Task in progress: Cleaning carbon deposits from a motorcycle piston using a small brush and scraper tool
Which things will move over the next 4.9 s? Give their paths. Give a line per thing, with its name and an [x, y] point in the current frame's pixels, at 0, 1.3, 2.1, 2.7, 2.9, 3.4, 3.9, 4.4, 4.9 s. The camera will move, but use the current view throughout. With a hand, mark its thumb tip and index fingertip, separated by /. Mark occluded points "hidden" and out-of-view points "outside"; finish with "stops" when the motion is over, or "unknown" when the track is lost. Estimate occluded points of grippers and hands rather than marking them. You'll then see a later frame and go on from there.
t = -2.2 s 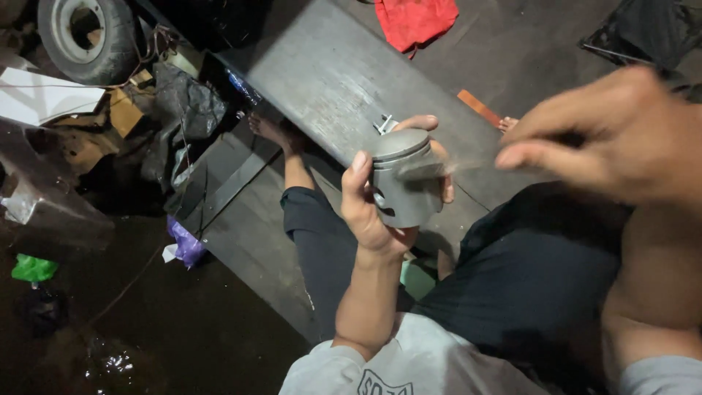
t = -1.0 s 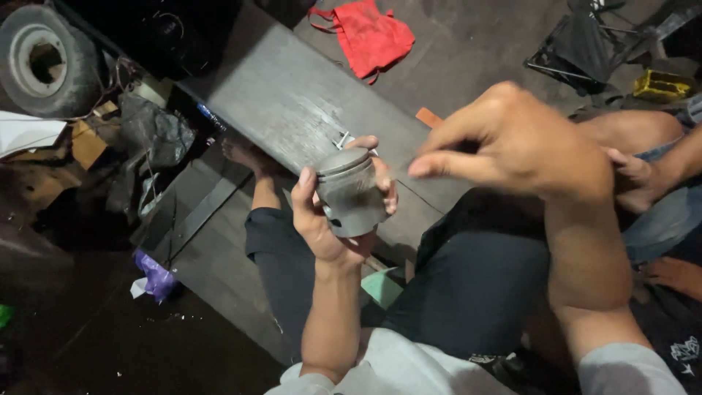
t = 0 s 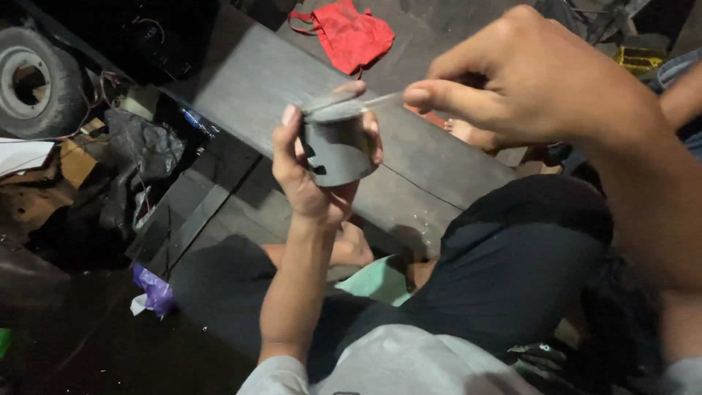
gray metal piston: [337, 143] [391, 48] [346, 101] [342, 103] [350, 102] [353, 111] [349, 110] [347, 114] [348, 122]
clear-handled toothbrush: [382, 101] [423, 98] [407, 85] [384, 97] [400, 102] [421, 94] [415, 71] [408, 86] [406, 93]
left hand: [290, 112]/[359, 84] outside/[428, 2] [304, 50]/[371, 52] [297, 55]/[368, 50] [305, 58]/[371, 53] [314, 71]/[374, 61] [313, 73]/[368, 59] [377, 135]/[359, 80] [378, 143]/[359, 92]
right hand: [424, 94]/[440, 105] [444, 101]/[445, 109] [436, 84]/[431, 90] [425, 82]/[409, 85] [426, 100]/[424, 91] [442, 94]/[438, 87] [447, 79]/[447, 65] [441, 79]/[435, 78] [430, 91]/[424, 95]

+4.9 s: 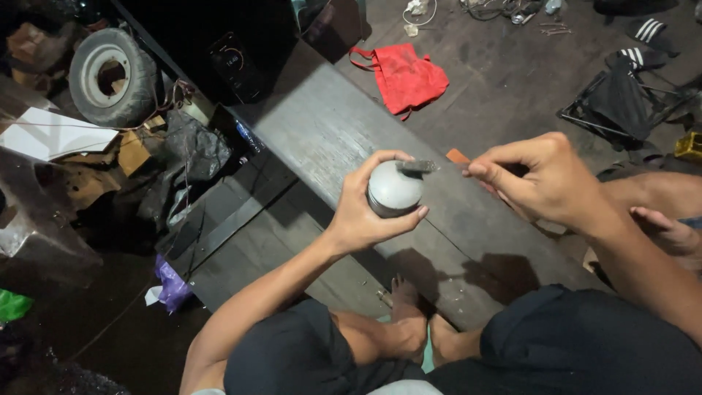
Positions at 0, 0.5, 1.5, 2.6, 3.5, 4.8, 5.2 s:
gray metal piston: [395, 188] [391, 187] [353, 174] [380, 185] stops
clear-handled toothbrush: [455, 168] [447, 173] [445, 172] [445, 174] [444, 175] [450, 163] [437, 194]
left hand: [420, 212]/[410, 163] [417, 208]/[406, 160] [389, 187]/[361, 137] [408, 204]/[390, 151] [408, 203]/[387, 154] [410, 204]/[386, 151] [410, 214]/[398, 160]
right hand: [479, 171]/[472, 173] [484, 174]/[467, 169] [465, 174]/[461, 168] [467, 176]/[459, 180] [467, 180]/[457, 185] [464, 167]/[457, 177] [455, 199]/[451, 197]

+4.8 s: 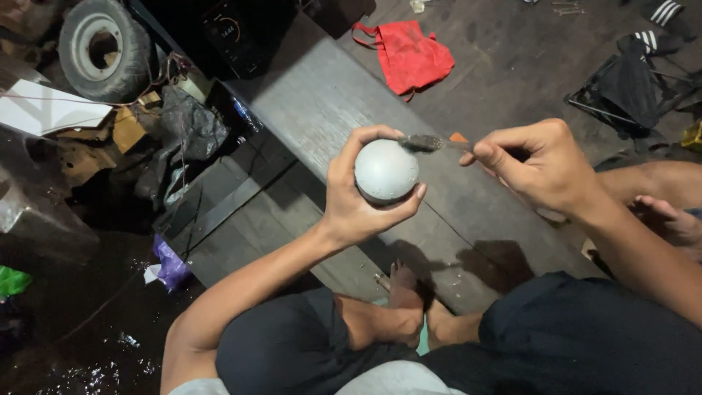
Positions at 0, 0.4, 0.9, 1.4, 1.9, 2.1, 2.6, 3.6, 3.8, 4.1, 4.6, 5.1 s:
gray metal piston: [386, 171] [389, 172] [419, 178] [420, 164] [420, 160] [420, 160] [416, 164] [420, 166] [421, 167] [416, 164] [419, 164] [401, 155]
clear-handled toothbrush: [461, 147] [446, 180] [472, 151] [486, 154] [477, 167] [479, 166] [473, 167] [465, 169] [463, 172] [462, 172] [463, 173] [486, 166]
left hand: [418, 189]/[394, 133] [417, 200]/[407, 142] [443, 200]/[437, 152] [444, 190]/[429, 139] [446, 190]/[420, 131] [440, 194]/[421, 133] [434, 195]/[418, 139] [445, 196]/[424, 137] [443, 199]/[427, 140] [444, 193]/[423, 136] [445, 197]/[424, 136] [434, 182]/[402, 116]
right hand: [475, 152]/[467, 162] [465, 185]/[460, 183] [491, 157]/[489, 149] [488, 164]/[495, 156] [488, 170]/[486, 161] [495, 168]/[491, 157] [490, 172]/[488, 161] [476, 172]/[472, 165] [474, 175]/[470, 170] [479, 174]/[471, 168] [477, 175]/[475, 165] [498, 173]/[490, 169]

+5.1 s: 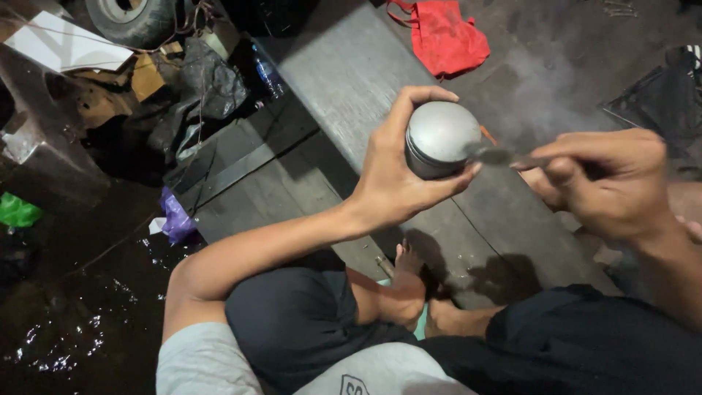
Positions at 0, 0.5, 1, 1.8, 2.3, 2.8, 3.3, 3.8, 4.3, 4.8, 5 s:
gray metal piston: [442, 139] [447, 152] [440, 155] [449, 164] [435, 134] [450, 144] [450, 143] [447, 143] [460, 150] [426, 140] [422, 139]
clear-handled toothbrush: [526, 162] [516, 155] [497, 170] [498, 168] [491, 118] [514, 139] [529, 131] [517, 136] [509, 132] [500, 127] [488, 139]
left hand: [472, 172]/[451, 98] [461, 188]/[453, 117] [456, 187]/[443, 116] [462, 195]/[455, 127] [459, 156]/[434, 91] [463, 172]/[457, 106] [463, 173]/[453, 109] [467, 164]/[455, 102] [478, 175]/[471, 112] [456, 160]/[431, 100] [453, 158]/[428, 97]
right hand: [540, 170]/[529, 166] [537, 161]/[533, 173] [519, 176]/[515, 181] [530, 169]/[519, 172] [534, 132]/[525, 124] [543, 166]/[539, 156] [522, 159]/[553, 141] [555, 154]/[542, 156] [542, 3]/[538, 37] [545, 147]/[534, 141] [539, 153]/[523, 153]

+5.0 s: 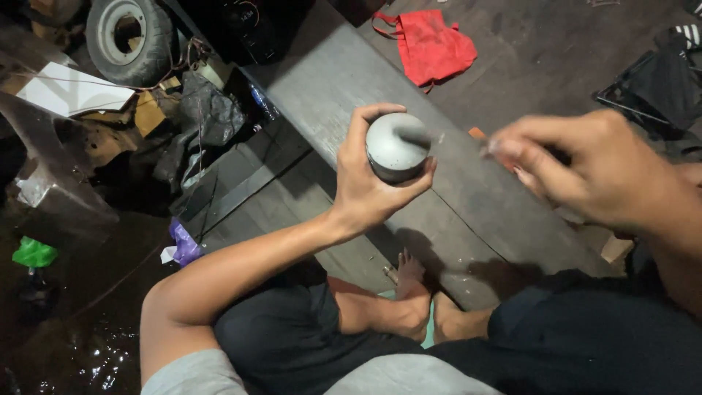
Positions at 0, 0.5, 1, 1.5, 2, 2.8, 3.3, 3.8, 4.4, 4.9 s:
gray metal piston: [397, 148] [393, 143] [385, 136] [388, 134] [394, 138] [400, 157] [402, 161] [390, 151] [378, 144] [364, 144]
clear-handled toothbrush: [463, 144] [459, 127] [465, 116] [467, 115] [471, 124] [447, 142] [451, 140] [455, 139] [461, 131] [482, 132]
left hand: [430, 164]/[398, 108] [426, 160]/[391, 105] [420, 154]/[385, 103] [423, 151]/[389, 100] [428, 151]/[404, 105] [430, 170]/[414, 132] [429, 173]/[414, 134] [416, 167]/[404, 127] [406, 160]/[387, 117] [394, 158]/[380, 109]
right hand: [512, 154]/[499, 155] [501, 136]/[491, 141] [506, 128]/[493, 136] [508, 129]/[494, 137] [509, 137]/[496, 139] [482, 143]/[469, 136] [489, 146]/[476, 137] [496, 144]/[482, 146] [508, 148]/[492, 142] [502, 152]/[504, 135]

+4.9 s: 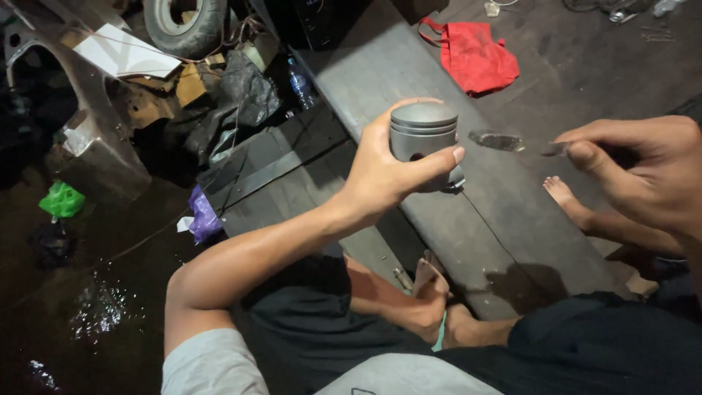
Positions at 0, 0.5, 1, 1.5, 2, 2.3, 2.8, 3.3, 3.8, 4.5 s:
gray metal piston: [423, 142] [454, 157] [441, 160] [443, 157] [442, 152] [445, 157] [445, 158] [430, 151] [440, 156] [463, 168]
clear-handled toothbrush: [540, 147] [517, 161] [510, 164] [501, 164] [494, 164] [492, 169] [491, 170] [529, 146] [538, 152] [501, 172]
left hand: [454, 159]/[444, 109] [479, 187]/[472, 130] [467, 189]/[460, 133] [470, 186]/[461, 133] [469, 181]/[457, 126] [472, 187]/[458, 131] [472, 187]/[460, 133] [463, 174]/[451, 121] [467, 178]/[464, 122] [488, 200]/[475, 149]
right hand: [558, 170]/[563, 154] [551, 164]/[537, 161] [540, 165]/[533, 161] [537, 168]/[529, 160] [528, 167]/[522, 160] [527, 170]/[519, 163] [524, 173]/[518, 166] [570, 165]/[563, 154] [559, 170]/[555, 155] [530, 176]/[523, 171]

